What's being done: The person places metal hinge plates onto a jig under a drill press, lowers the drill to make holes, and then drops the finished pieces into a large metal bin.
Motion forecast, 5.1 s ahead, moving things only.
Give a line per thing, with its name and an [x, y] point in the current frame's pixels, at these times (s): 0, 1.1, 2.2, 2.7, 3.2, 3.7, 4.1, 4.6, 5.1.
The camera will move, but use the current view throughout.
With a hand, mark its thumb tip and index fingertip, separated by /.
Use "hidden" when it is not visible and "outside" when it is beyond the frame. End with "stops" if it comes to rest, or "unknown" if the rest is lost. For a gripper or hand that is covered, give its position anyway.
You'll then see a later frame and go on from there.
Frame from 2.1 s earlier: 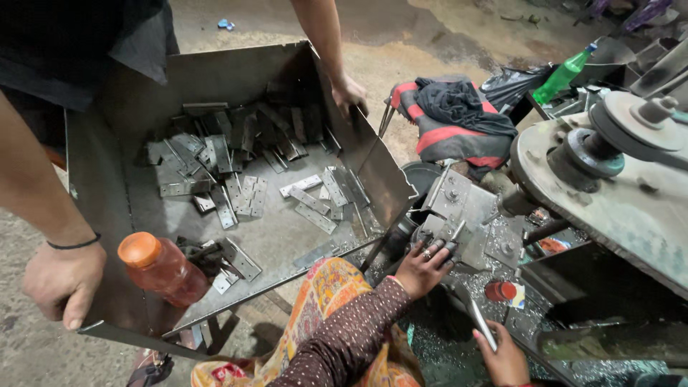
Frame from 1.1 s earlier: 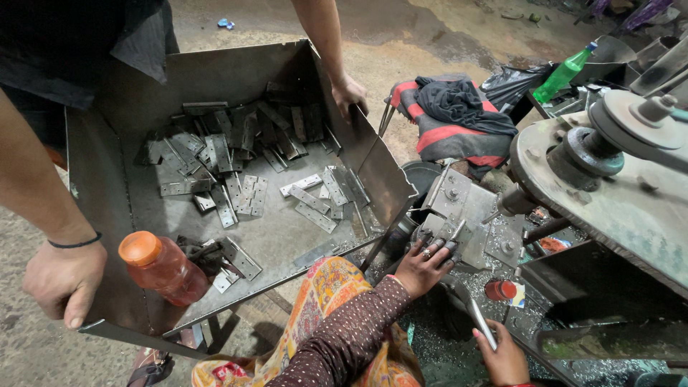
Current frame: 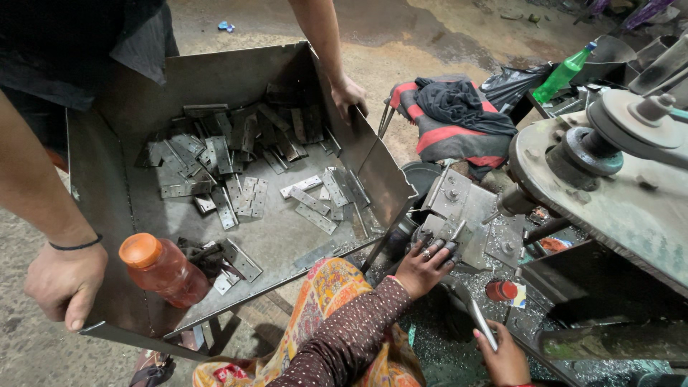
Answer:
steel lever handle: [484, 324] [481, 323] [478, 324] [464, 304] [462, 307] [447, 301] [451, 314] [448, 322] [446, 317]
metal hinge plate: [441, 230] [439, 230] [437, 232] [456, 228] [452, 220] [447, 214] [464, 221] [461, 217] [463, 214]
left hand: [444, 269]/[450, 262] [443, 269]/[450, 261] [436, 269]/[450, 255] [450, 266]/[461, 254] [450, 246]/[452, 233] [445, 236]/[444, 225] [463, 253]/[462, 237] [463, 246]/[458, 233] [462, 246]/[460, 234]
right hand: [476, 332]/[486, 323] [475, 330]/[485, 321] [471, 331]/[478, 320] [457, 315]/[470, 305] [460, 318]/[468, 307] [442, 326]/[459, 323] [443, 330]/[458, 334] stops

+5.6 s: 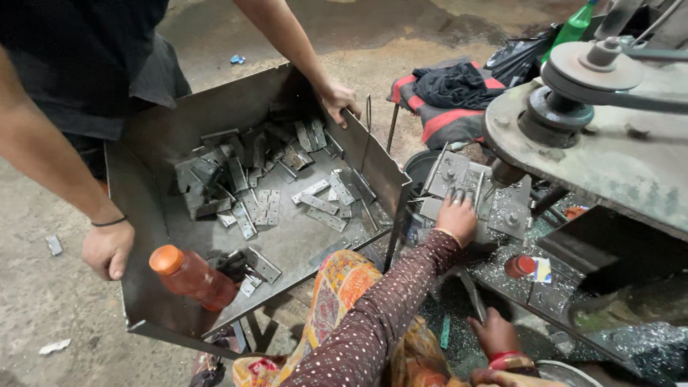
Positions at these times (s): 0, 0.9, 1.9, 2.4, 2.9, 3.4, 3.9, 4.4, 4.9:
bent wire hook tool: [368, 129] [368, 129] [368, 129] [330, 185] [292, 241] [254, 260] [246, 250] [240, 170] [260, 144]
steel lever handle: [474, 297] [467, 283] [486, 289] [474, 274] [482, 277] [475, 284] stops
metal hinge plate: [467, 185] [466, 182] [432, 173] hidden hidden hidden hidden hidden hidden
left hand: [472, 214]/[471, 203] [462, 213]/[463, 204] [427, 182]/[431, 165] [357, 95]/[355, 87] [278, 264]/[275, 250] [269, 294]/[235, 295] [263, 291]/[229, 283] [257, 207]/[248, 196] [266, 162]/[262, 159]
right hand: [467, 316]/[486, 315] [465, 309]/[482, 308] [482, 300]/[493, 304] [472, 287]/[485, 289] [476, 295]/[489, 281] [491, 299]/[488, 269] [370, 186]/[370, 153] [375, 178]/[382, 144] [372, 182]/[383, 147]

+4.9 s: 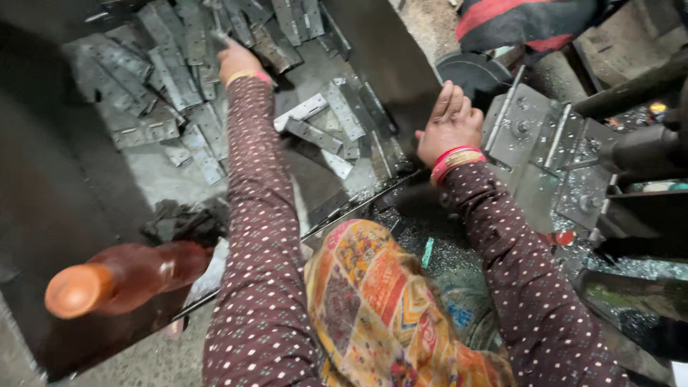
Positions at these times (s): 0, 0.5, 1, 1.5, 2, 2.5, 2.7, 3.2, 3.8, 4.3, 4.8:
bent wire hook tool: [218, 16] [223, 89] [213, 47] [210, 30] [250, 142] [261, 164] [261, 160] [259, 164] [261, 178] [258, 183] [276, 197]
pile of metal hinge plates: [215, 59] [224, 74] [235, 94] [231, 90] [238, 93] [245, 112] [244, 113] [244, 113] [244, 113] [244, 113] [247, 128]
left hand: [232, 53]/[223, 47] [246, 145]/[231, 124] [233, 114]/[213, 87] [234, 73]/[232, 70] [255, 195]/[250, 167] [262, 235]/[255, 207] [261, 231]/[254, 205] [263, 235]/[256, 207] [274, 236]/[261, 212] [270, 234]/[258, 211] [280, 276]/[275, 247]
right hand: [419, 132]/[455, 79] [413, 134]/[452, 81] [414, 139]/[455, 85] [402, 141]/[442, 89] [412, 144]/[459, 88] [413, 155]/[464, 93] [412, 156]/[463, 96] [410, 155]/[460, 95] [416, 157]/[467, 99] [405, 152]/[456, 90] [419, 150]/[463, 102]

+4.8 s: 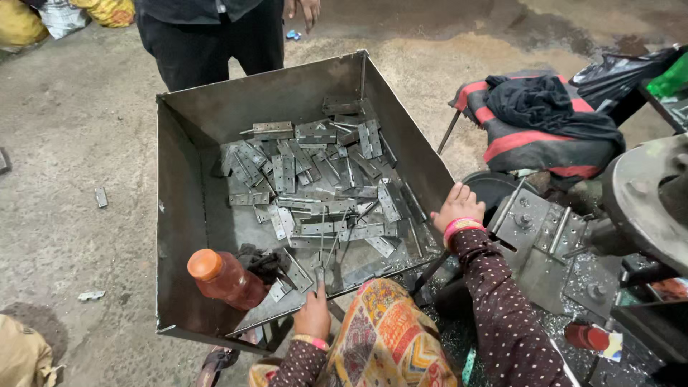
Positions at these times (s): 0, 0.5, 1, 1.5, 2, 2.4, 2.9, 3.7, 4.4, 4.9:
bent wire hook tool: [327, 245] [330, 243] [312, 231] [285, 200] [341, 203] [350, 216] [361, 216] [359, 219] [352, 212] [334, 198]
left hand: [319, 306]/[320, 281] [322, 300]/[324, 279] [317, 283]/[309, 265] [304, 259]/[289, 238] [367, 262]/[349, 249] [376, 264]/[365, 251] [383, 267]/[368, 253] [380, 269]/[365, 255] [373, 258]/[361, 246] [349, 246]/[336, 226]
right hand: [433, 214]/[462, 182] [434, 215]/[463, 187] [432, 216]/[462, 187] [431, 218]/[461, 190] [430, 213]/[459, 187] [429, 214]/[459, 187] [432, 217]/[461, 187] [429, 225]/[458, 185] [423, 215]/[454, 175] [454, 198]/[464, 181]

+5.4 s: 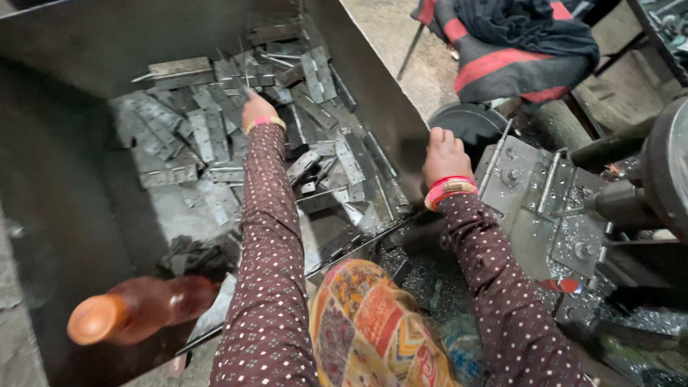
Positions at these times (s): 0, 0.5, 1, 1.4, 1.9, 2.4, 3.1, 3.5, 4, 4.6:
bent wire hook tool: [237, 67] [246, 128] [257, 116] [296, 132] [285, 224] [397, 269] [424, 161] [443, 158] stops
pile of metal hinge plates: [258, 134] [259, 142] [274, 166] [277, 169] [261, 220] [283, 345] stops
metal hinge plate: hidden hidden hidden hidden hidden hidden hidden hidden [327, 191] [359, 191]
left hand: [257, 100]/[246, 92] [267, 187]/[251, 159] [273, 165]/[261, 144] [308, 191]/[293, 165] [292, 281]/[281, 249] [357, 305]/[335, 264] [425, 161]/[392, 140] [351, 99]/[363, 98] [338, 208]/[322, 186] [355, 225]/[341, 216]
right hand: [429, 149]/[436, 140] [430, 147]/[429, 137] [434, 143]/[434, 133] [437, 140]/[438, 129] [388, 316]/[370, 256] outside outside outside outside outside

